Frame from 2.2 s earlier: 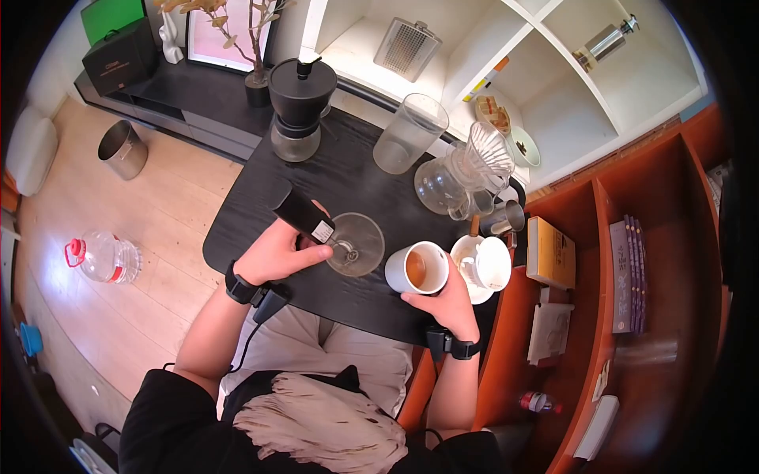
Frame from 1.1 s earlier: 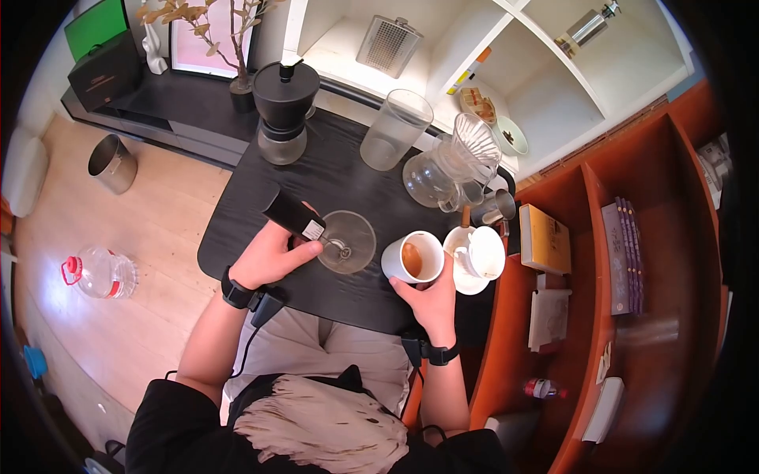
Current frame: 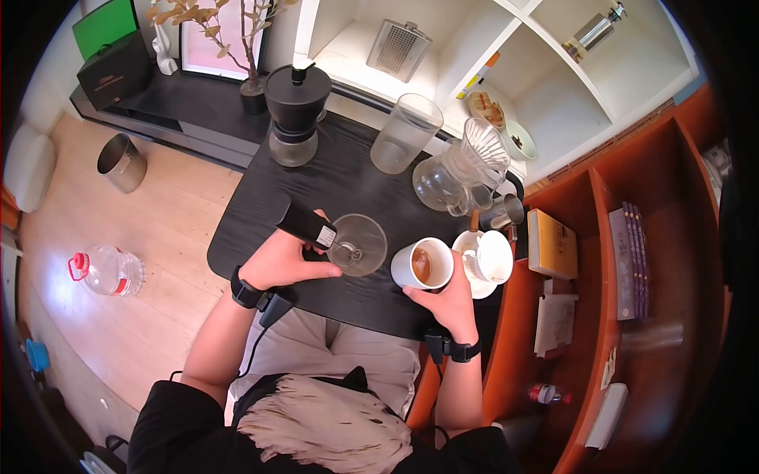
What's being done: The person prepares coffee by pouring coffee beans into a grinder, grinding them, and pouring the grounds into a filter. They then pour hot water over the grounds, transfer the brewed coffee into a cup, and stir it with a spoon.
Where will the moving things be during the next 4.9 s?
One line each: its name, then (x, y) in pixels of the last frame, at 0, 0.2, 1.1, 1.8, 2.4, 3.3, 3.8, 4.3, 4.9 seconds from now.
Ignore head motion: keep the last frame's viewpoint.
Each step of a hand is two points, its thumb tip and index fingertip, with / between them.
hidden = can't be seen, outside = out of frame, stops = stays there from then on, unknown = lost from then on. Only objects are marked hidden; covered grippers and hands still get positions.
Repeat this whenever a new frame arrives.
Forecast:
white ceramic mug: (423, 264) (422, 264) (423, 260) (420, 259) (421, 256) (418, 247) (427, 245) (435, 252) (407, 252)
black handheld milk frother: (308, 224) (308, 224) (307, 224) (308, 224) (309, 225) (309, 226) (311, 225) (317, 225) (323, 223)
right hand: (406, 287)/(435, 248) (404, 287)/(434, 247) (408, 286)/(432, 246) (405, 284)/(430, 241) (404, 283)/(430, 242) (394, 269)/(429, 238) (406, 272)/(435, 230) (422, 292)/(438, 232) (413, 291)/(414, 230)

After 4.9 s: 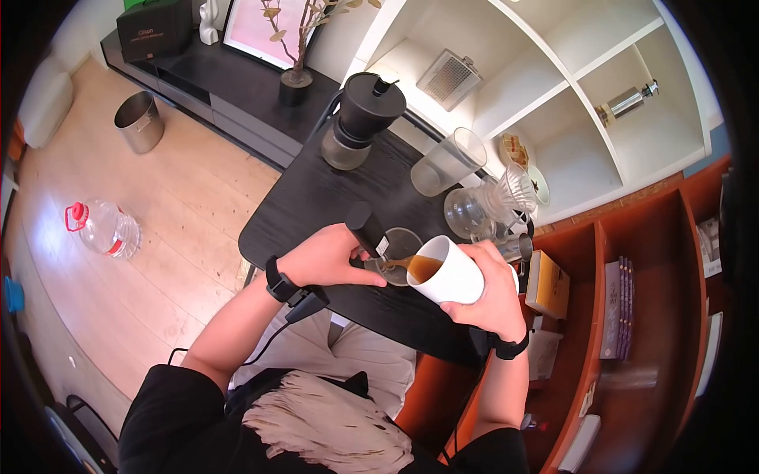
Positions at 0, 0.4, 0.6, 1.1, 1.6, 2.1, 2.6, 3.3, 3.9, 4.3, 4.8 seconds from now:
white ceramic mug: (446, 271) (444, 263) (442, 259) (427, 250) (415, 246) (408, 247) (411, 247) (421, 238) (424, 237) stops
left hand: (376, 287)/(371, 243) (378, 287)/(369, 252) (379, 288)/(369, 253) (380, 288)/(371, 252) (380, 287)/(372, 252) (383, 285)/(368, 253) stops
right hand: (445, 307)/(456, 253) (450, 298)/(456, 243) (453, 292)/(453, 235) (461, 265)/(438, 223) (453, 260)/(431, 223) (448, 268)/(428, 223) (450, 265)/(429, 226) (452, 259)/(443, 220) (453, 254)/(447, 218) (453, 245)/(446, 210) (448, 249)/(450, 218)

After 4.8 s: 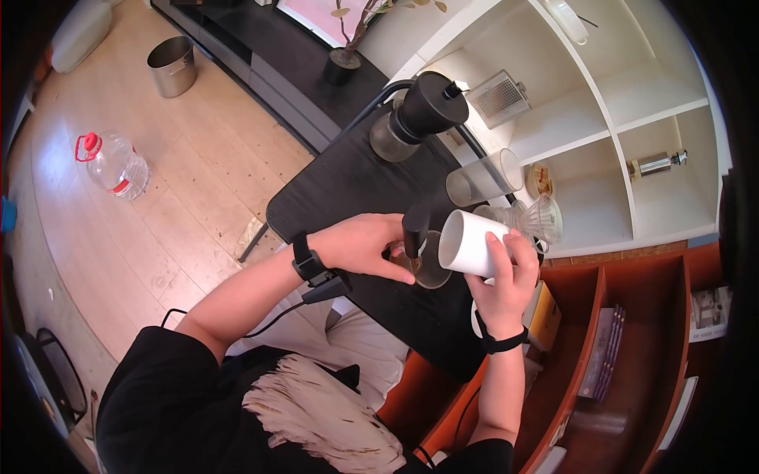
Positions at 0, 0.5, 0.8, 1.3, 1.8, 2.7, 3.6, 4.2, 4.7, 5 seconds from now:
white ceramic mug: (473, 243) (492, 220) (472, 216) (457, 197) (471, 165) stops
black handheld milk frother: (415, 232) (407, 232) (396, 231) (370, 225) (365, 222) (432, 225) (497, 252) (502, 254) (500, 251) (493, 246)
clear glass cup: (427, 261) (429, 260) (425, 255) (407, 249) (405, 250) hidden (448, 245) (448, 252) (444, 247) (440, 245)
left hand: (408, 284)/(397, 253) (405, 282)/(397, 250) (399, 279)/(395, 247) (384, 275)/(383, 240) (382, 275)/(383, 241) (416, 271)/(414, 250) (432, 233)/(420, 239) (435, 237)/(418, 241) (431, 233)/(412, 239) (429, 231)/(415, 241)
right hand: (474, 262)/(491, 234) (469, 238)/(501, 215) (449, 225)/(469, 214) (424, 204)/(455, 195) (422, 201)/(428, 186) (453, 253)/(471, 214) (498, 245)/(500, 236) (500, 246)/(499, 240) (498, 244)/(497, 241) (489, 241)/(486, 239)

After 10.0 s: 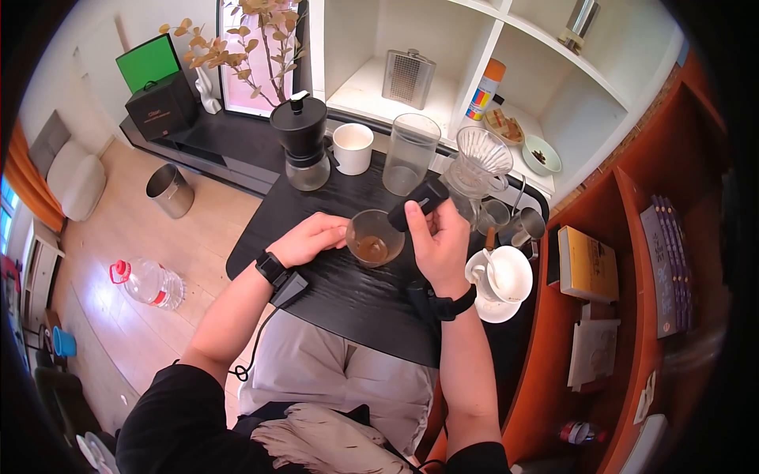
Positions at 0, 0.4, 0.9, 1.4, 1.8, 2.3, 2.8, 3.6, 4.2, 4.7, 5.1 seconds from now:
black handheld milk frother: (417, 206) (416, 211) (416, 210) (407, 214) (426, 214) (426, 214) (426, 213) (422, 222) stops
right hand: (405, 203)/(413, 205) (406, 206)/(414, 208) (404, 206)/(416, 212) (397, 209)/(411, 214) (405, 202)/(409, 204) (400, 205)/(405, 208) (398, 207)/(405, 213) (389, 211)/(401, 218) stops

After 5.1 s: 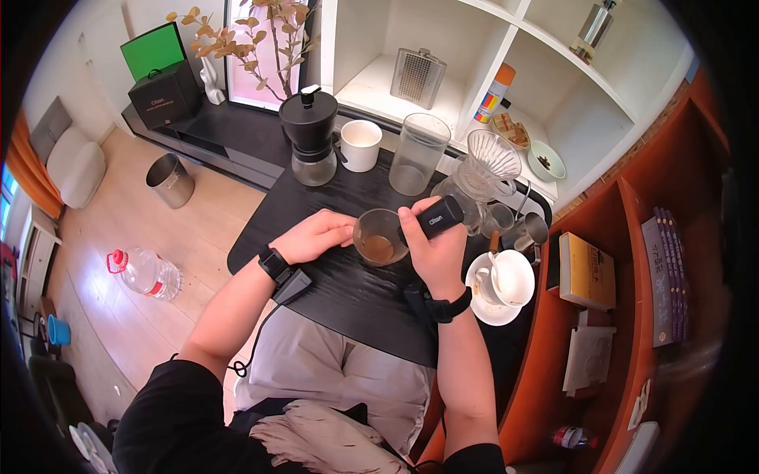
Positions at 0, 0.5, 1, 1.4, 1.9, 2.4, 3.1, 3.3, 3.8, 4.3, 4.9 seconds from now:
clear glass cup: (380, 238) (380, 238) (380, 238) (381, 237) (381, 237) (380, 236) (399, 246) (391, 244) (382, 228) stops
right hand: (396, 211)/(409, 216) (395, 212)/(408, 215) (402, 207)/(409, 212) (406, 205)/(423, 190) (411, 213)/(422, 201) (399, 216)/(417, 206) (423, 214)/(430, 218) (418, 219)/(427, 218) (408, 221)/(420, 210) (417, 218)/(427, 210) (415, 216)/(424, 211)

